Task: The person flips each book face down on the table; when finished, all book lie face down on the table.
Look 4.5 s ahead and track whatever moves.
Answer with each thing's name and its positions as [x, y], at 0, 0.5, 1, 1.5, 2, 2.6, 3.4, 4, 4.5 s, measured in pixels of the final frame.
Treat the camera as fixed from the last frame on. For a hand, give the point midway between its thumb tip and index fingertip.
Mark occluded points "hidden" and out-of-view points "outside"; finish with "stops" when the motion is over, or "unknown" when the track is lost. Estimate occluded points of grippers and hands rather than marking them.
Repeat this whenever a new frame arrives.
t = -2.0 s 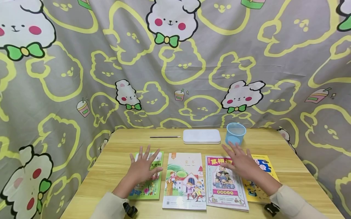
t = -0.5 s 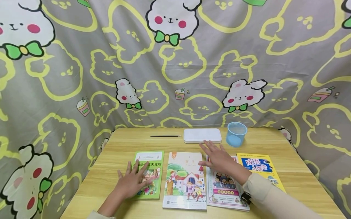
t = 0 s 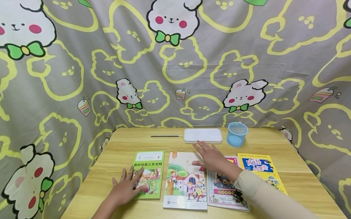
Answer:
left hand: [144, 178] [141, 180] [136, 184] [131, 188] stops
right hand: [193, 155] [185, 154] [178, 153] [173, 152] [167, 151] [162, 153] [161, 156] stops

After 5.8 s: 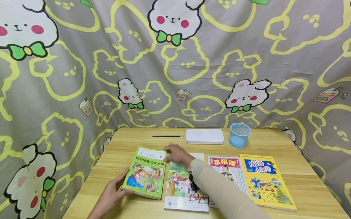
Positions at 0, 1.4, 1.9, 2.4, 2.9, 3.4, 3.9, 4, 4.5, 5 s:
green book: [146, 172] [148, 169] [150, 168] [152, 167] [154, 166] [149, 166] [144, 166] [145, 166] [148, 167] [149, 168]
left hand: [131, 179] [135, 176] [137, 176] [142, 174] [146, 174] [143, 174] [143, 177] [144, 178] [150, 178] [154, 180]
right hand: [162, 156] [160, 157] [155, 149] [151, 142] [150, 137] [147, 138] [147, 140] [148, 140] [153, 142] [158, 144]

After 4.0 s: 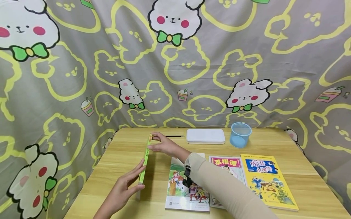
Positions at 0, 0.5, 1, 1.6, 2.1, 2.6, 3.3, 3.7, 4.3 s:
green book: [145, 165] [148, 167] [150, 168] [149, 171] [147, 173] stops
left hand: [145, 178] [151, 178] [154, 180] [156, 185] [156, 189] [157, 191] stops
right hand: [149, 140] [154, 142] [158, 144] [161, 150] [162, 156] [163, 159] [164, 160] [164, 160] [167, 159]

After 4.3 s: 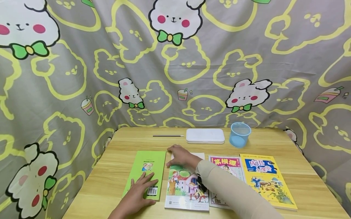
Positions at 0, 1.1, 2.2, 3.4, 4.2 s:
right hand: [166, 158] [183, 157] [199, 157] stops

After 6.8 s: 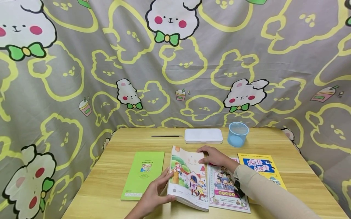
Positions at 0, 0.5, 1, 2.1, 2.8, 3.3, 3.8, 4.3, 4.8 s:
white illustrated textbook: [188, 177] [189, 176] [189, 175] [189, 174] [183, 172] [175, 171] [170, 170] [174, 170] [179, 170]
left hand: [175, 187] [178, 183] [179, 184] [182, 183] [179, 183] [175, 182] [174, 183] [180, 184] [184, 180]
right hand: [197, 158] [197, 158] [197, 158] [185, 145] [179, 139] [173, 138] [172, 138] [178, 139] [183, 140]

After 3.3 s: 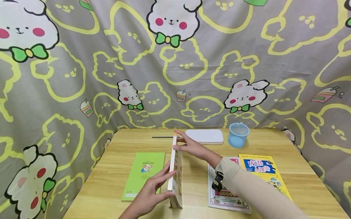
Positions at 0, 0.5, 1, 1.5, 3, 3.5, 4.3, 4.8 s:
white illustrated textbook: [175, 171] [171, 170] [175, 170] [180, 171] [182, 175] stops
left hand: [175, 183] [174, 183] [181, 184] [184, 180] [195, 195] [194, 197] stops
right hand: [174, 139] [173, 139] [178, 139] [184, 141] [196, 152] [198, 154] [199, 158] [198, 159]

